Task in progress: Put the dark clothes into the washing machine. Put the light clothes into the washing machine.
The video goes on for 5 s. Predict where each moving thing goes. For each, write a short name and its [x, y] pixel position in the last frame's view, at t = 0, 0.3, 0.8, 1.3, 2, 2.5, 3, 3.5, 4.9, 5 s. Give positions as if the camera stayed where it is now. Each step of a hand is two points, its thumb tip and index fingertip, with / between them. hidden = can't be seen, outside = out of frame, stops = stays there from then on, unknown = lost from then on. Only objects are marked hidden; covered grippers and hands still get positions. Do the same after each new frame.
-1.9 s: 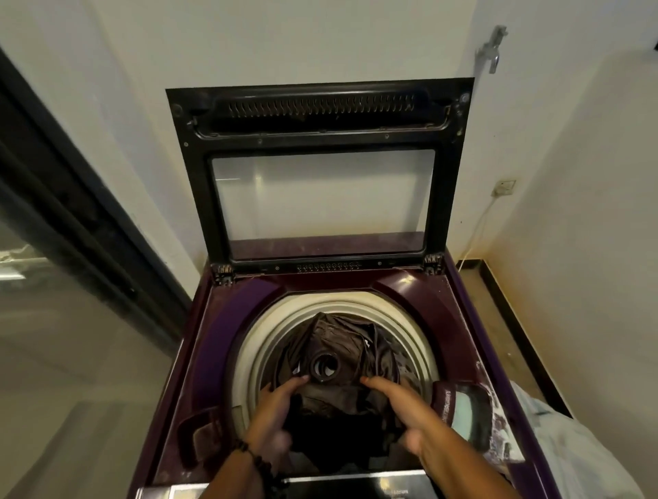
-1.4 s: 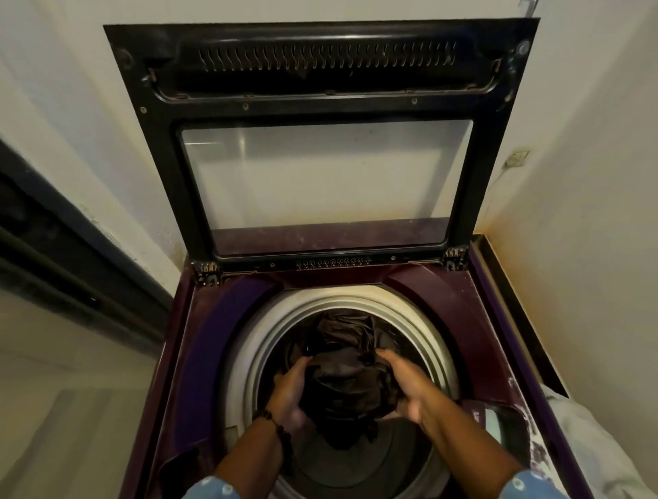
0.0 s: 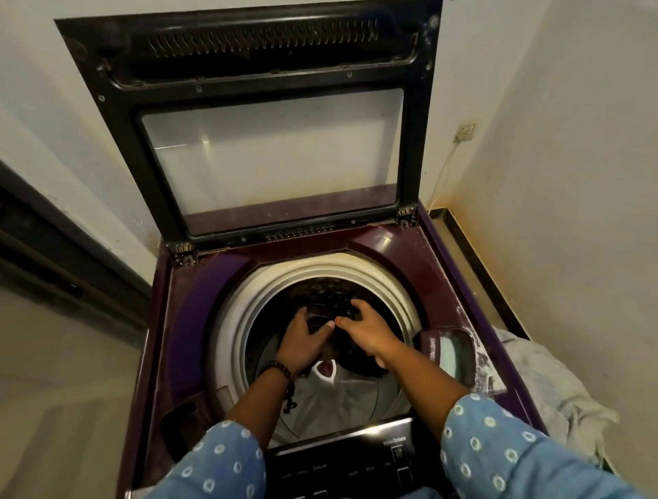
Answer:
dark brown eyelet curtain: [339, 334] [341, 341] [392, 354] [392, 354] hidden hidden hidden hidden hidden hidden
light grey-blue patterned bedsheet: [555, 396] [555, 396] [555, 396] [555, 396] [555, 396] [555, 396] [547, 375] [622, 363] outside outside
left hand: [333, 322]/[306, 307] [336, 335]/[304, 300] [422, 315]/[394, 261] [595, 367]/[603, 299] [565, 388]/[572, 348] [509, 394]/[512, 367] [508, 375]/[505, 377] [576, 358]/[563, 355] outside outside
right hand: [335, 314]/[352, 296] [349, 335]/[356, 296] [419, 314]/[428, 270] [574, 364]/[592, 334] [561, 401]/[575, 382] [518, 402]/[523, 388] [501, 390]/[507, 382] [576, 362]/[582, 370] outside outside

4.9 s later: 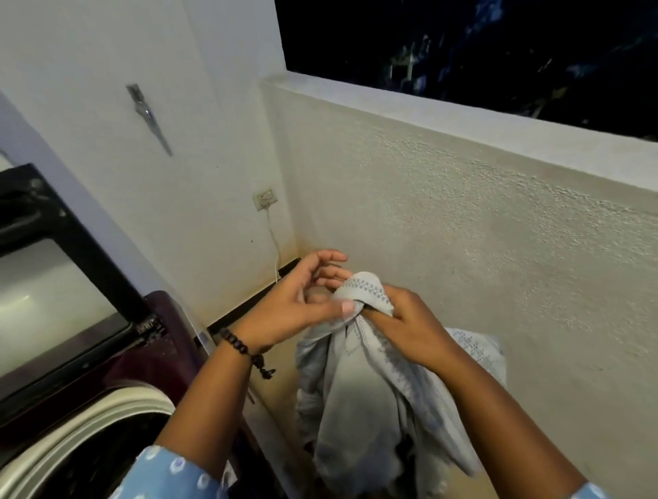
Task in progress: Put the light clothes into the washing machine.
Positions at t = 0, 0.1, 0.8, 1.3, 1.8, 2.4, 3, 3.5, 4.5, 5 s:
light grey-blue patterned bedsheet: [378, 386] [379, 378] [373, 384] [410, 350] [373, 353] [400, 362] [379, 380] [406, 345] [381, 355] [404, 370]
left hand: [351, 310]/[349, 265] [347, 352]/[349, 285] [354, 240]/[357, 239] [352, 326]/[352, 315] [354, 155]/[355, 168] [373, 331]/[364, 318] [379, 254]/[372, 240] [320, 314]/[321, 310] [336, 240]/[324, 204] [353, 280]/[339, 279]
right hand: [358, 304]/[346, 292] [363, 288]/[349, 275] [332, 308]/[340, 227] [408, 219]/[395, 214] [376, 293]/[379, 187] [406, 213]/[411, 223] [368, 315]/[353, 232] [439, 242]/[450, 245] [391, 238]/[381, 232] [397, 253]/[386, 254]

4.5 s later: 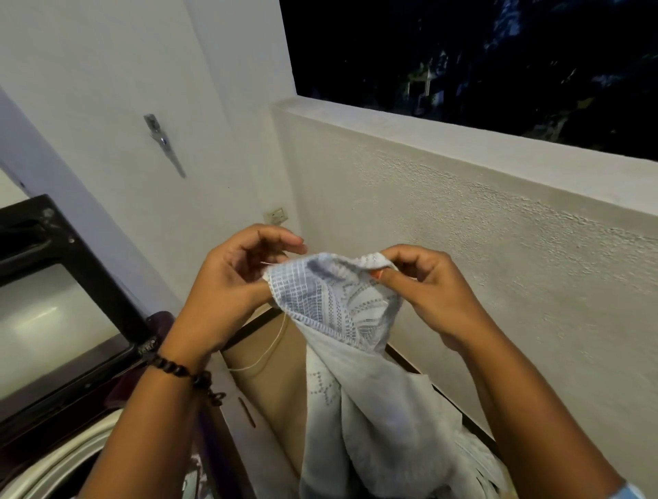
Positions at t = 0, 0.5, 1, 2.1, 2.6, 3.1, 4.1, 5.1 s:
light grey-blue patterned bedsheet: [370, 391] [401, 409] [379, 411] [257, 436] [292, 481] [265, 426] [265, 449] [292, 477]
left hand: [309, 278]/[301, 240] [330, 318]/[318, 315] [328, 315]/[345, 332] [75, 285]/[99, 287] [277, 344]/[294, 348] [125, 264]/[149, 264] [234, 324]/[249, 321] [281, 359]/[294, 325]
right hand: [376, 271]/[364, 266] [380, 287]/[366, 290] [367, 289]/[361, 264] [386, 419]/[394, 436] [291, 390]/[299, 369] [393, 412]/[385, 413] [333, 343]/[337, 343] [279, 346]/[282, 327]

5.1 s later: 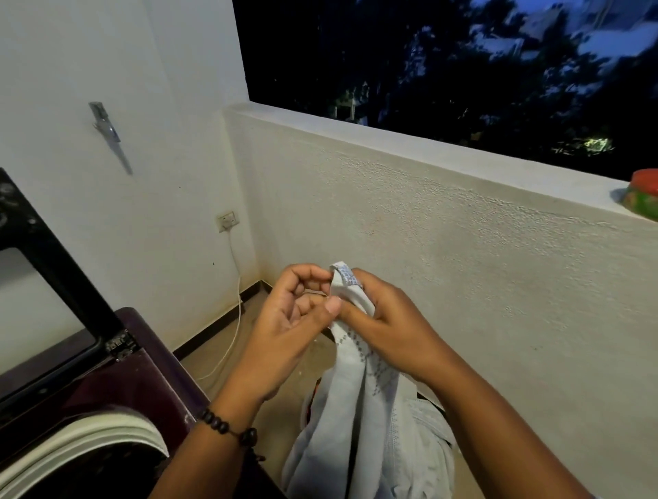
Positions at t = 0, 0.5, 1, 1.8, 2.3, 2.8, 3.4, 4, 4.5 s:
light grey-blue patterned bedsheet: [358, 406] [360, 392] [361, 401] [408, 355] [349, 416] [371, 389] [439, 337] [346, 418] [378, 372]
left hand: [337, 303]/[336, 279] [362, 360]/[356, 333] [320, 289]/[329, 290] [341, 358]/[338, 362] [347, 296]/[356, 293] [346, 342]/[322, 300] [332, 374]/[335, 379] [329, 275]/[333, 275] [338, 357]/[332, 363]
right hand: [326, 298]/[321, 284] [356, 254]/[354, 260] [401, 247]/[396, 225] [488, 198]/[471, 194] [297, 358]/[309, 288] [354, 290]/[348, 281] [490, 198]/[486, 167] [297, 361]/[307, 295] [373, 248]/[373, 230]

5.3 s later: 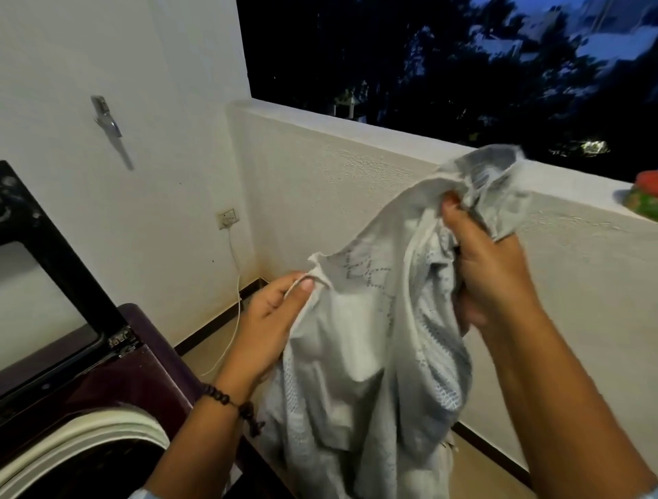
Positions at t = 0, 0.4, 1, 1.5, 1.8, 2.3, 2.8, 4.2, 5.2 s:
light grey-blue patterned bedsheet: [382, 345] [350, 391] [409, 329] [364, 363] [352, 383] [409, 329] [368, 370] [389, 330] [411, 273]
left hand: [312, 279]/[330, 277] [356, 289]/[357, 275] [326, 357]/[315, 361] [327, 269]/[332, 284] [343, 279]/[352, 282] [301, 332]/[290, 346] [342, 265]/[365, 259] [310, 216]/[183, 159] [344, 201]/[351, 159]
right hand: [438, 202]/[432, 194] [327, 325]/[323, 278] [419, 223]/[426, 184] [360, 299]/[372, 255] [337, 323]/[334, 277] [435, 241]/[445, 198] [351, 323]/[343, 282] [388, 310]/[379, 296] [412, 265]/[405, 229]

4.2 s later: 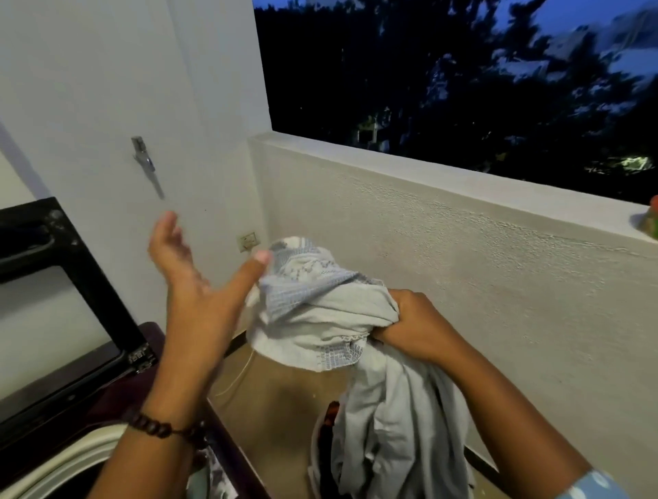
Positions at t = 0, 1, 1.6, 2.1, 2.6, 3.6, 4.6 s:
light grey-blue patterned bedsheet: [370, 350] [386, 296] [363, 267] [393, 257] [420, 278] [399, 271] [360, 246]
left hand: [276, 247]/[180, 201] [322, 231]/[326, 195] unknown
right hand: [370, 330]/[361, 317] [392, 289]/[385, 254] [384, 326]/[381, 246] [415, 248]/[379, 242] [414, 255]/[421, 200] [411, 273]/[405, 260] [411, 280]/[368, 255]

